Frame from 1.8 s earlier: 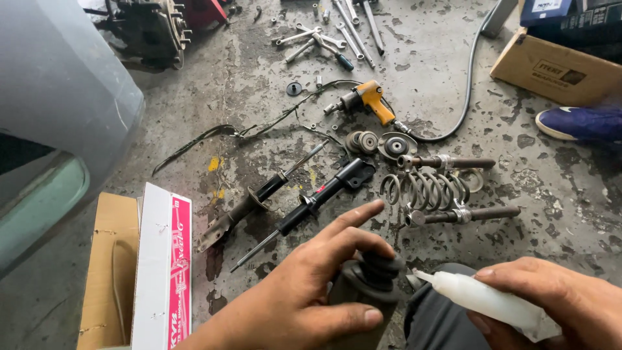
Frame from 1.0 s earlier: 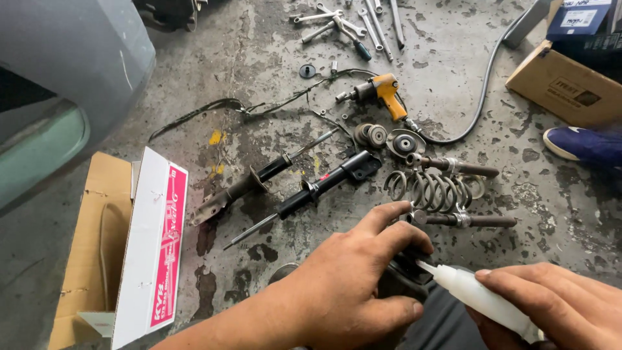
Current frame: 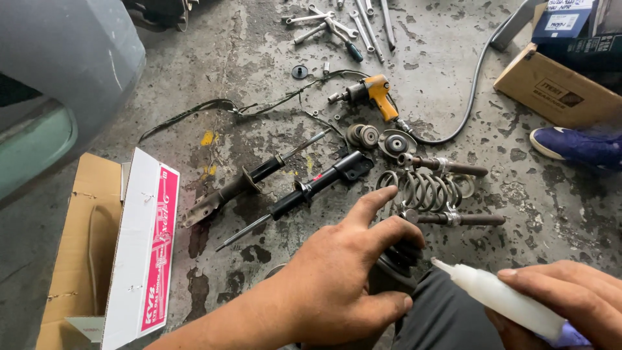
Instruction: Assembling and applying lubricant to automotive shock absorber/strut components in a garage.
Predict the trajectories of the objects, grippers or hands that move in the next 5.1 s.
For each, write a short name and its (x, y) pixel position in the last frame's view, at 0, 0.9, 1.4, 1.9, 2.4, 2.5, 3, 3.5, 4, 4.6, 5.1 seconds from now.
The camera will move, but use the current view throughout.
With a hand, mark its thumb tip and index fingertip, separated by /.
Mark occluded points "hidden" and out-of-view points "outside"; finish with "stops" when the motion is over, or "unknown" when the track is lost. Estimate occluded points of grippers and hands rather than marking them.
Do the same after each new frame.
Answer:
grey strut dust boot with black rubber bump stop: (389, 277) (392, 279) (395, 278) (395, 279) (365, 269) (358, 260) (319, 213) (324, 225) (332, 216) (326, 222) (334, 226)
small white squeeze bottle: (502, 299) (455, 277) (455, 276) (458, 283) (506, 245) (463, 203) (357, 193) (358, 176) (418, 226) (429, 233) (408, 237)
left hand: (405, 309)/(416, 245) (403, 302)/(412, 237) (404, 302)/(412, 233) (398, 302)/(410, 231) (390, 290)/(380, 157) (382, 284)/(375, 151) (323, 235)/(322, 125) (304, 237)/(338, 138) (324, 236)/(343, 127) (337, 237)/(332, 165) (342, 243)/(334, 186)
right hand: (490, 295)/(514, 265) (455, 285)/(454, 248) (454, 286)/(451, 245) (462, 288)/(460, 255) (494, 253)/(502, 227) (462, 221)/(465, 202) (356, 202)/(362, 191) (358, 189)/(363, 177) (416, 243)/(419, 222) (426, 250)/(432, 226) (407, 251)/(413, 224)

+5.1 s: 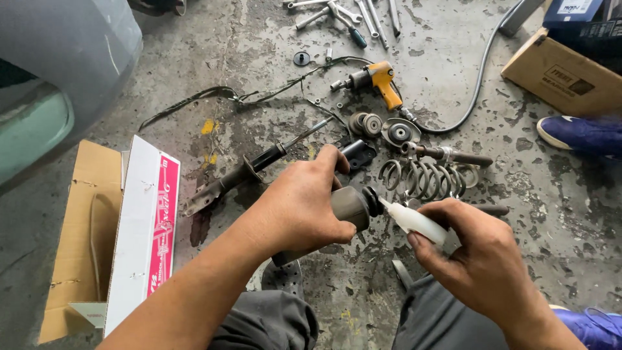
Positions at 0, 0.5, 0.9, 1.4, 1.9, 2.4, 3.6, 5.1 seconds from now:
grey strut dust boot with black rubber bump stop: (340, 212) (345, 216) (343, 209) (326, 220) (324, 228) (331, 226) (338, 230) (339, 238)
small white squeeze bottle: (416, 223) (419, 220) (420, 227) (458, 221) (456, 226) (442, 230) (444, 223) (434, 236)
left hand: (348, 228)/(340, 171) (356, 234)/(345, 174) (351, 227)/(342, 170) (342, 192)/(346, 174) (352, 222)/(352, 184) (351, 207)/(350, 178) (361, 235)/(345, 190) (364, 225)/(356, 199)
right hand: (415, 237)/(422, 210) (415, 234)/(425, 209) (422, 246)/(432, 218) (458, 232)/(465, 211) (455, 240)/(463, 220) (442, 246)/(450, 219) (437, 241)/(454, 213) (430, 249)/(447, 222)

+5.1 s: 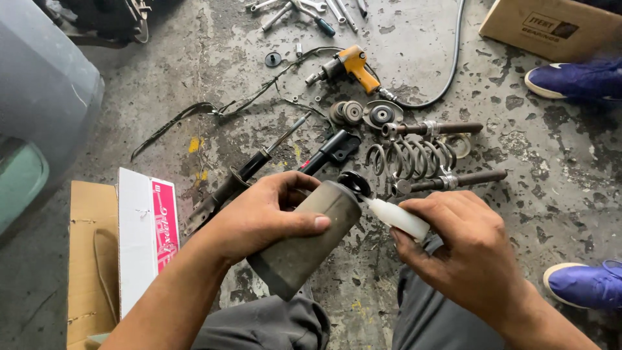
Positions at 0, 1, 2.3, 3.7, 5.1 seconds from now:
grey strut dust boot with black rubber bump stop: (306, 236) (312, 252) (288, 278) (282, 280) (273, 286)
small white squeeze bottle: (398, 219) (394, 239) (398, 259) (385, 251) (411, 242)
left hand: (323, 220)/(323, 193) (330, 265)/(327, 204) (301, 284)/(316, 243) (295, 281)/(312, 245) (286, 274)/(308, 257)
right hand: (397, 233)/(408, 203) (390, 249)/(402, 225) (408, 277)/(401, 245) (393, 279)/(378, 249) (416, 266)/(403, 240)

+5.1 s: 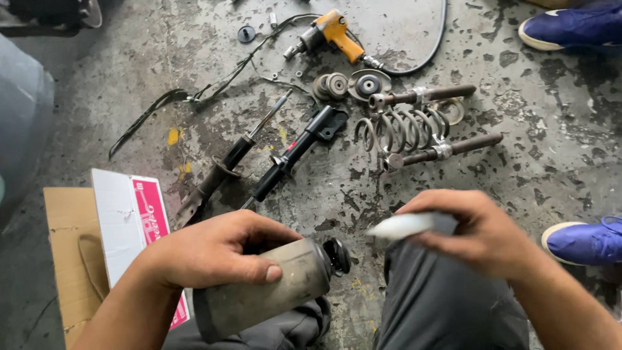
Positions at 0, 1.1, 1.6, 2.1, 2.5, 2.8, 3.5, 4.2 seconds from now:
grey strut dust boot with black rubber bump stop: (264, 287) (271, 242) (219, 251) (259, 227) (249, 222) (124, 271) outside outside
small white squeeze bottle: (408, 226) (453, 220) (431, 193) (429, 189) (434, 190) (352, 174) (208, 301) outside
left hand: (275, 276)/(301, 250) (286, 234)/(307, 211) (222, 271)/(218, 227) (273, 256)/(256, 208) (259, 243)/(235, 200) (158, 289)/(110, 261) outside outside
right hand: (415, 249)/(400, 223) (449, 224)/(452, 214) (427, 198)/(436, 190) (422, 222)/(434, 212) (427, 200)/(438, 196) (358, 178)/(364, 171) (217, 305)/(208, 295) outside

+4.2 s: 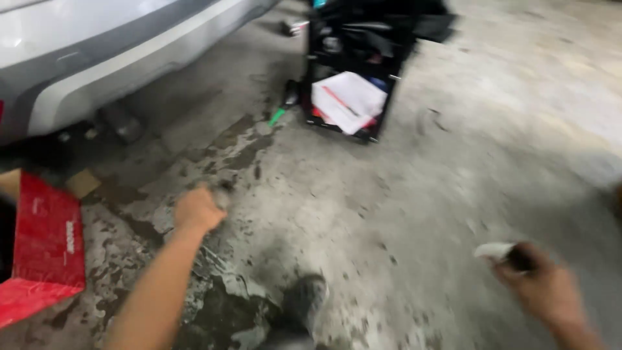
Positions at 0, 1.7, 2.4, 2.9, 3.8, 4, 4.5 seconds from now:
grey strut dust boot with black rubber bump stop: (220, 196) (233, 205) (285, 191) (461, 296) outside outside outside
left hand: (230, 211)/(200, 185) (245, 209)/(224, 203) (285, 198)/(272, 182) (443, 293)/(485, 296) outside outside outside

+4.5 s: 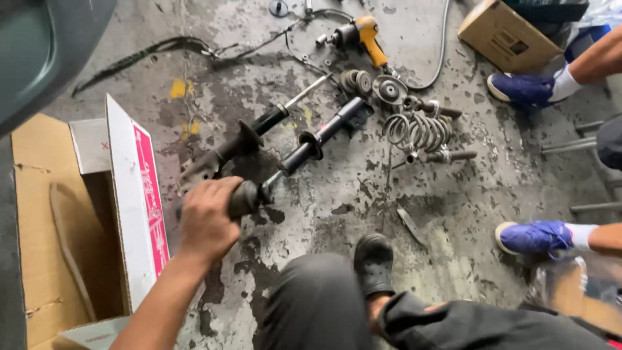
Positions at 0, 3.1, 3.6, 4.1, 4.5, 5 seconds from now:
grey strut dust boot with black rubber bump stop: (236, 199) (295, 257) (298, 273) (312, 215) (340, 222) (365, 241)
left hand: (227, 210)/(240, 177) (294, 265)/(288, 248) (301, 278)/(297, 251) (320, 221)/(319, 197) (331, 209)/(341, 187) (362, 238)/(369, 212)

